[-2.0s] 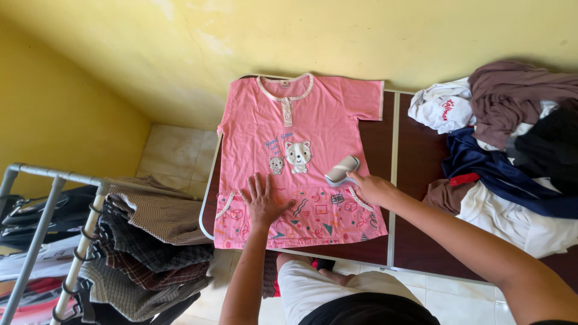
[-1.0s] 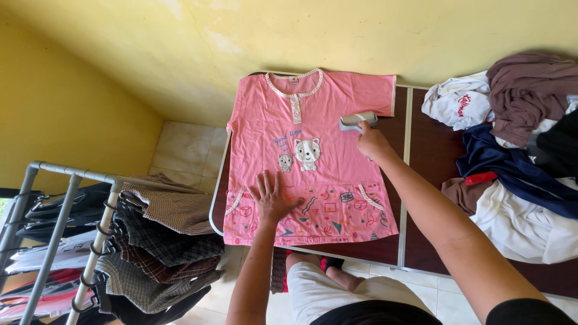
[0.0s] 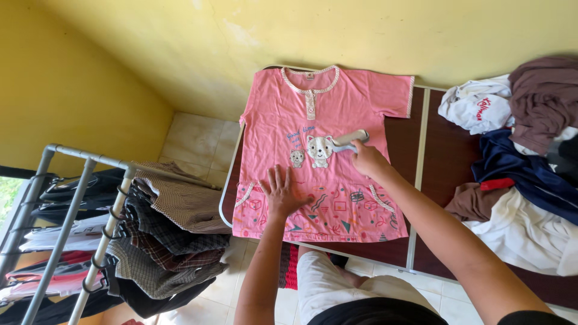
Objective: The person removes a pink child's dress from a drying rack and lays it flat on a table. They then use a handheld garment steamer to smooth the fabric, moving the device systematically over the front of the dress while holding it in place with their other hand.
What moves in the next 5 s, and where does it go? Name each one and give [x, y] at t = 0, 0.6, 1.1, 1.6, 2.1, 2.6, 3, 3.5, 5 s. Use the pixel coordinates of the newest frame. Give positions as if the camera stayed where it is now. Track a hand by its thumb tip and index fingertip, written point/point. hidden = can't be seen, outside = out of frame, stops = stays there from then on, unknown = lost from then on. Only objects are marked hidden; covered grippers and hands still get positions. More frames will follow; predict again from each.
grey-handled lint roller: [350, 141] [370, 190] [353, 158] [365, 184] [386, 219] [386, 214] [396, 232] [394, 170] [354, 170]
left hand: [314, 200]/[286, 166] [313, 202]/[286, 167] [313, 202]/[286, 167] [312, 201]/[286, 165] [309, 215]/[286, 187] [310, 227]/[286, 192] [312, 230]/[286, 192] stops
right hand: [353, 153]/[353, 143] [378, 214]/[377, 193] [359, 177]/[358, 161] [373, 209]/[371, 188] [392, 239]/[393, 220] [396, 240]/[394, 219] [406, 254]/[404, 236] [390, 183]/[396, 171] [358, 187]/[359, 175]

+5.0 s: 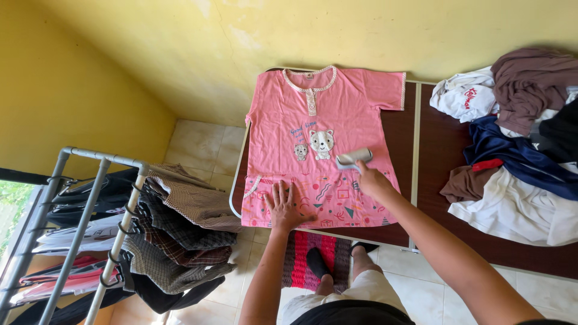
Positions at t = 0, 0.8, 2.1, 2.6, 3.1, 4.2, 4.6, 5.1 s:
grey-handled lint roller: [355, 160] [342, 136] [342, 163] [378, 204] [325, 156] [324, 170] [346, 180] [381, 194]
left hand: [317, 219]/[291, 182] [317, 219]/[291, 182] [317, 220]/[287, 187] [317, 219]/[285, 186] [318, 220]/[281, 192] stops
right hand: [360, 175]/[360, 164] [348, 150]/[346, 138] [355, 181]/[352, 166] [396, 223]/[388, 206] [337, 172]/[332, 156] [340, 184]/[331, 169] [365, 193]/[353, 180] [401, 209]/[386, 195]

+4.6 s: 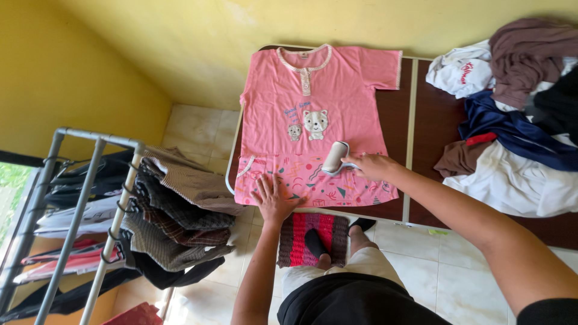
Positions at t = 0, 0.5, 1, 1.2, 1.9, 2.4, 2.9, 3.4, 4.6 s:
grey-handled lint roller: [337, 159] [371, 173] [306, 152] [319, 158] [351, 174] [317, 166] [408, 189] [397, 169] [389, 159]
left hand: [306, 198]/[271, 172] [306, 200]/[271, 172] [306, 199]/[272, 172] [306, 200]/[272, 172] [299, 195]/[273, 173] [293, 193]/[273, 174] [293, 192]/[272, 172] [367, 191]/[346, 158] [366, 191]/[346, 158]
right hand: [356, 172]/[344, 159] [391, 187]/[376, 174] [325, 163]/[313, 151] [341, 173]/[329, 159] [377, 189]/[360, 176] [336, 180]/[325, 166] [429, 207]/[413, 190] [395, 187]/[400, 173] [388, 178]/[393, 164]

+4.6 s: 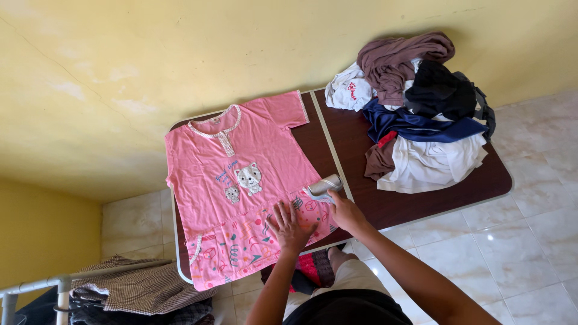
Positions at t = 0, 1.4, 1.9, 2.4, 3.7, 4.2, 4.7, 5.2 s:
grey-handled lint roller: [325, 188] [324, 178] [332, 196] [330, 191] [326, 212] [293, 174] [270, 136] [280, 148]
left hand: [318, 224]/[289, 201] [317, 225]/[289, 201] [285, 221]/[258, 203] [285, 221]/[258, 202] [287, 228]/[257, 204] stops
right hand: [332, 204]/[330, 190] [330, 195]/[329, 182] [338, 214]/[337, 198] [338, 206]/[336, 193] [333, 226]/[329, 211] [299, 189]/[297, 176] [276, 149]/[275, 140] [290, 162]/[287, 151]

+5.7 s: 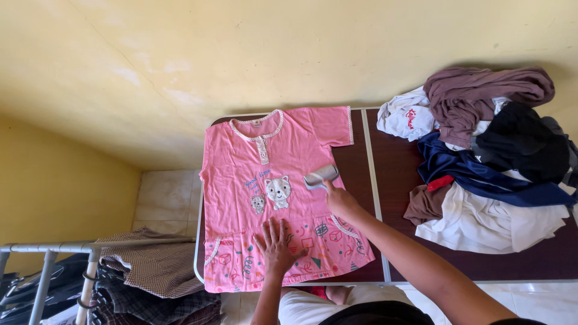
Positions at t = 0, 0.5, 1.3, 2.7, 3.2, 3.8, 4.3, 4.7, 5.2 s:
grey-handled lint roller: [322, 178] [318, 169] [304, 162] [383, 175] stops
pink child's dress with cat print: [276, 195] [276, 195] [276, 195] [276, 195] [276, 195] [292, 204] stops
left hand: [307, 251]/[280, 219] [308, 251]/[280, 219] [307, 251]/[280, 218] [321, 196]/[304, 172] [331, 203]/[314, 179] [302, 192]/[288, 176] [283, 177]/[275, 161] [282, 179]/[270, 160] [262, 203]/[249, 182]
right hand: [326, 193]/[327, 181] [324, 185]/[323, 170] [310, 177]/[309, 165] [383, 194]/[398, 180] [384, 203]/[401, 183] [346, 171]/[349, 156] [300, 184]/[297, 173] [304, 188]/[305, 170] [381, 189]/[397, 178]

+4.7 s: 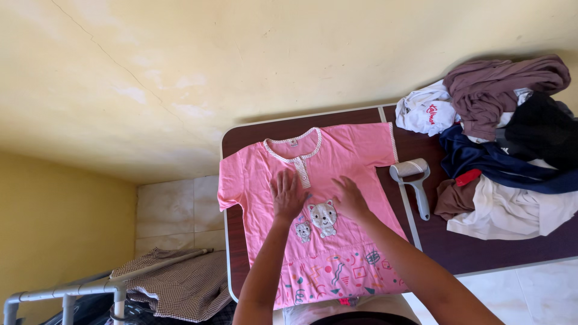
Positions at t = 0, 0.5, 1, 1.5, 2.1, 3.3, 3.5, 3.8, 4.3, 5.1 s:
grey-handled lint roller: [411, 173] [411, 172] [410, 183] [386, 175] [325, 172] [303, 157] [293, 138] [298, 148] [297, 134] [320, 173]
pink child's dress with cat print: [318, 212] [318, 212] [318, 212] [347, 208] stops
left hand: [310, 190]/[294, 171] [293, 217]/[275, 197] [336, 214]/[322, 187] [347, 210]/[332, 184] [301, 212]/[281, 190] [282, 192]/[258, 169] stops
right hand: [334, 197]/[333, 179] [412, 190]/[427, 177] [418, 204]/[426, 194] [397, 194]/[406, 179] [328, 191]/[328, 175] [309, 169]/[307, 156] [298, 148]/[298, 139] [303, 158]/[303, 147] [302, 143]/[303, 136] [328, 186]/[322, 170]

